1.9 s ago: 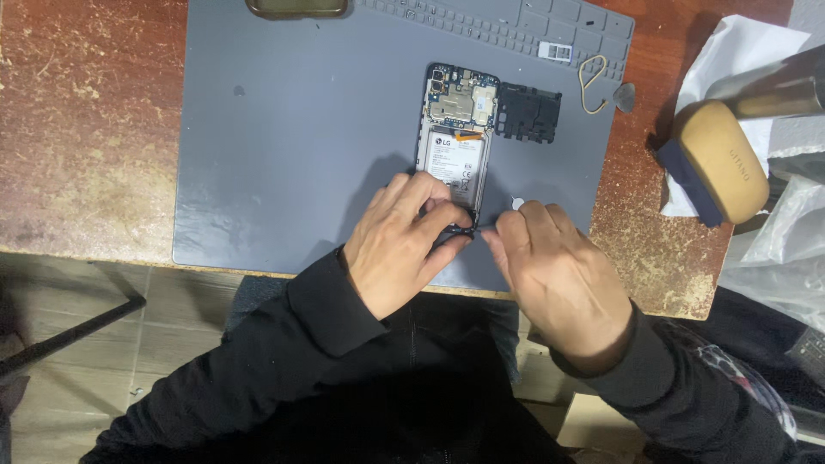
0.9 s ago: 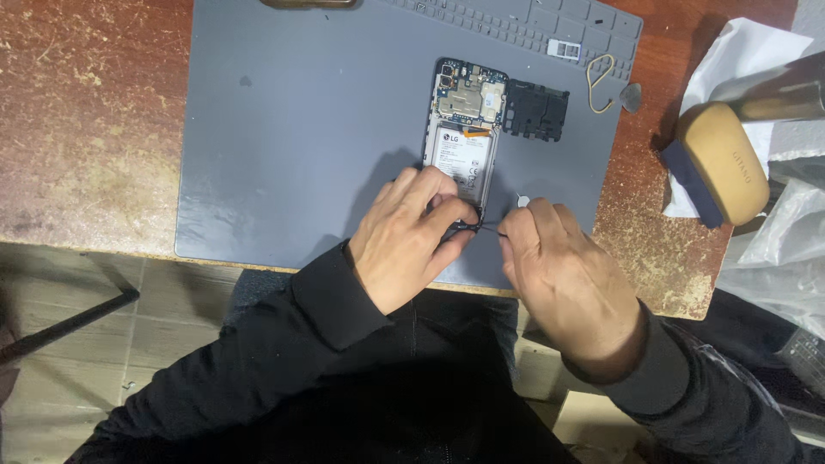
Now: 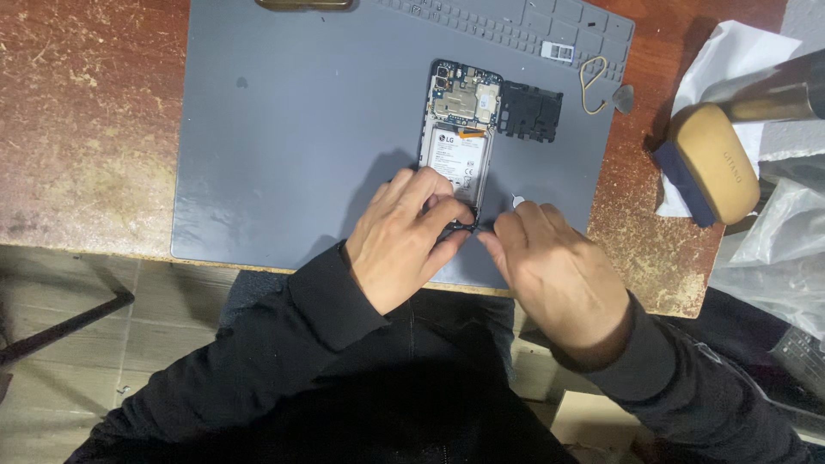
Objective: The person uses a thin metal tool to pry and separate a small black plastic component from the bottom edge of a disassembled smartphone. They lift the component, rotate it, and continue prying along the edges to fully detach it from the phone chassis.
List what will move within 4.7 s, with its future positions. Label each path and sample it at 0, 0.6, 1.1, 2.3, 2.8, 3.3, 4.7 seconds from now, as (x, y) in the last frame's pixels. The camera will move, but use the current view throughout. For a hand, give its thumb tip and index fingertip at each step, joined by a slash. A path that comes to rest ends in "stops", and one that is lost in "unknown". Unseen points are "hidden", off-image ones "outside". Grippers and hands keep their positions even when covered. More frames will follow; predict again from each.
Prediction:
thin precision screwdriver: (487, 229) (491, 228) (486, 226) (558, 272) stops
left hand: (465, 230)/(460, 219) (461, 229)/(458, 220) (463, 230)/(460, 219) (432, 216)/(421, 188) (459, 43)/(466, 49) (467, 18)/(465, 21) (484, 78)/(485, 81)
right hand: (481, 238)/(514, 246) (495, 242)/(503, 230) (490, 238)/(509, 250) (543, 271)/(546, 274) (535, 271)/(537, 272) (547, 275)/(549, 278) (542, 274)/(541, 277)

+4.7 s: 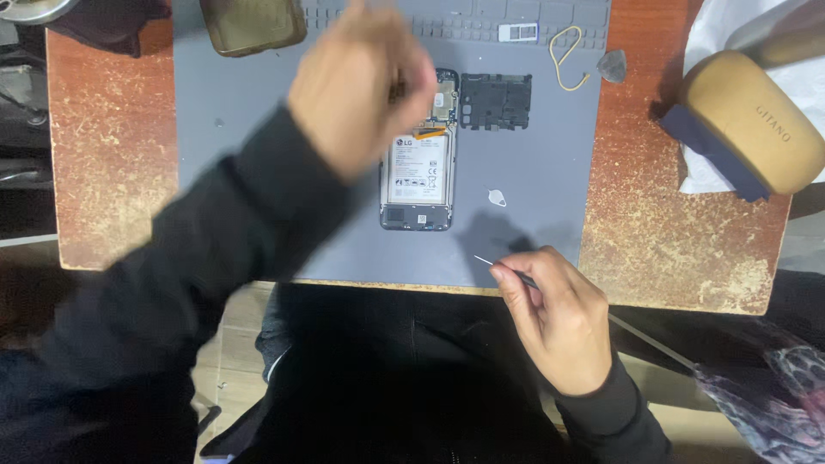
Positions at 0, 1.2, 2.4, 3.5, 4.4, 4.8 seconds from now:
thin precision screwdriver: (518, 273) (457, 242) (454, 244) (456, 244) (455, 241) (449, 240)
left hand: (418, 81)/(416, 84) (420, 226)/(413, 225) (420, 225)/(411, 224) (419, 226)/(411, 228) (408, 227)/(404, 228) (404, 229)/(400, 230)
right hand: (502, 272)/(505, 275) (440, 240)/(444, 239) stops

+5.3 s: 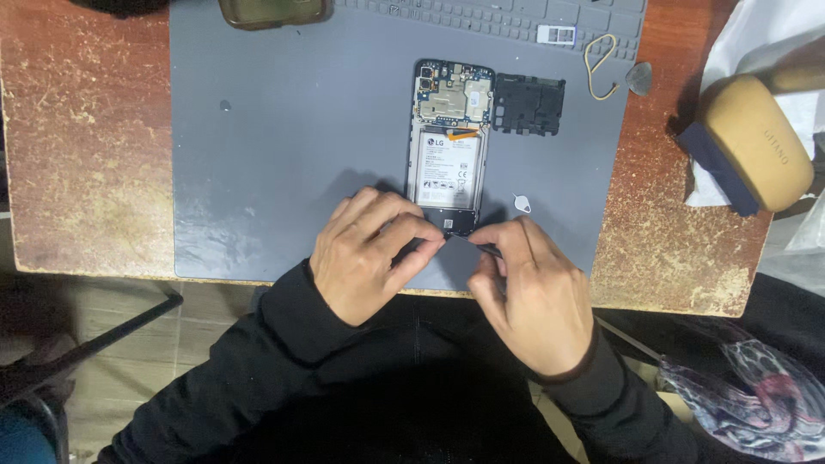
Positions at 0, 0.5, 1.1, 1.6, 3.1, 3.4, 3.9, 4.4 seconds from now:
thin precision screwdriver: (487, 249) (526, 249) (500, 249) (467, 240) stops
right hand: (486, 250)/(478, 245) (505, 243)/(511, 240) (494, 242)/(485, 240) (486, 254)/(467, 243) (472, 260)/(472, 244) (465, 245)/(465, 225) (477, 255)/(472, 249) (456, 247)/(487, 257)

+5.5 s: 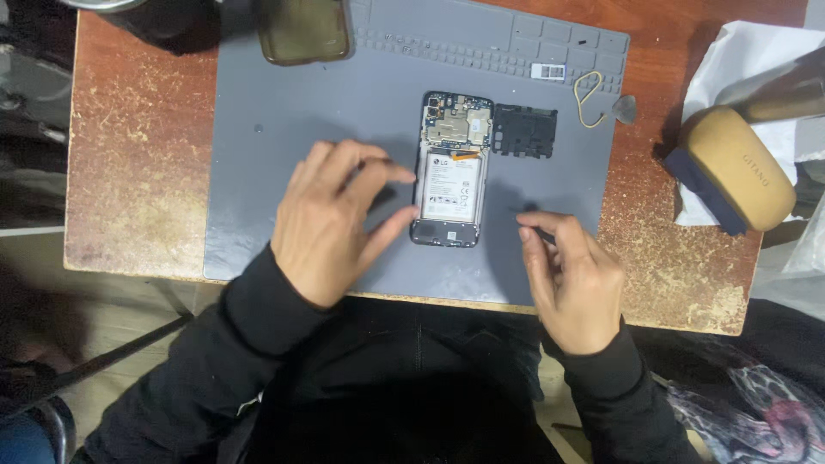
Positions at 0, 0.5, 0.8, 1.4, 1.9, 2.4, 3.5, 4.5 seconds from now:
thin precision screwdriver: (543, 233) (625, 219) (648, 234) (645, 142) (563, 102) (533, 123) (554, 107) (539, 107)
black plastic motherboard cover: (523, 131) (538, 135) (532, 132) (529, 142) (484, 117) (459, 121) (488, 124) (467, 117)
left hand: (418, 208)/(400, 178) (527, 163)/(524, 118) (519, 156)/(536, 105) (491, 139)/(520, 137) (445, 80)/(470, 86) (453, 94)/(455, 90) (470, 129)/(491, 89) (438, 116)/(422, 119)
right hand: (529, 232)/(528, 225) (622, 213)/(603, 201) (639, 225)/(624, 215) (622, 149)/(621, 123) (511, 120)/(543, 97) (490, 130)/(508, 119) (516, 118)/(539, 102) (495, 121)/(518, 100)

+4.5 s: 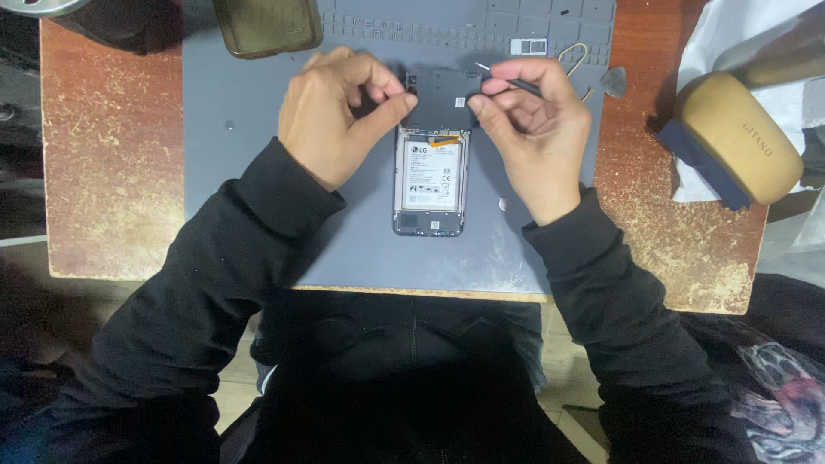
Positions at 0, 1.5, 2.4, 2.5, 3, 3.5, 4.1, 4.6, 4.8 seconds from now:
thin precision screwdriver: (518, 84) (498, 84) (497, 92) (498, 92) (514, 92) stops
left hand: (412, 101)/(396, 104) (410, 109)/(415, 71) (406, 113)/(402, 79) (408, 110)/(402, 80) (372, 29)/(379, 26) (390, 27)/(390, 21) outside/(365, 27) (375, 12)/(370, 24) (384, 30)/(388, 24)
right hand: (473, 101)/(495, 77) (457, 114)/(474, 86) (460, 115)/(470, 91) (462, 115)/(471, 93) (484, 104)/(489, 90) stops

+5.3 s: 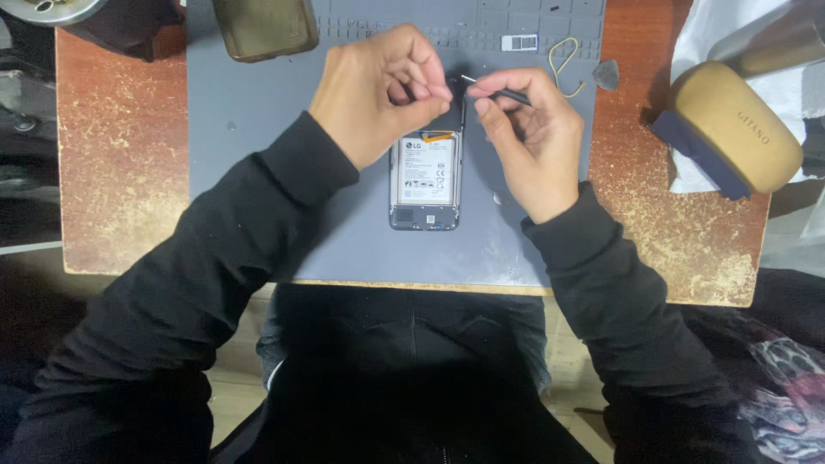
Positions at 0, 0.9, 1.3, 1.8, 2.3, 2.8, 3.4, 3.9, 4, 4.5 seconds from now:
thin precision screwdriver: (507, 93) (529, 135) (517, 141) (515, 142) (513, 141) (510, 142) stops
left hand: (452, 100)/(437, 93) (453, 114)/(450, 114) (448, 108)/(455, 117) (450, 107)/(458, 116) (453, 108)/(458, 117) (455, 108)/(458, 114) (456, 115)/(457, 115) (457, 120)/(461, 114) (456, 114)/(456, 115) (457, 124)/(460, 108)
right hand: (480, 100)/(483, 91) (516, 135)/(513, 131) (508, 144)/(503, 138) (506, 142)/(501, 139) (502, 140)/(497, 139) stops

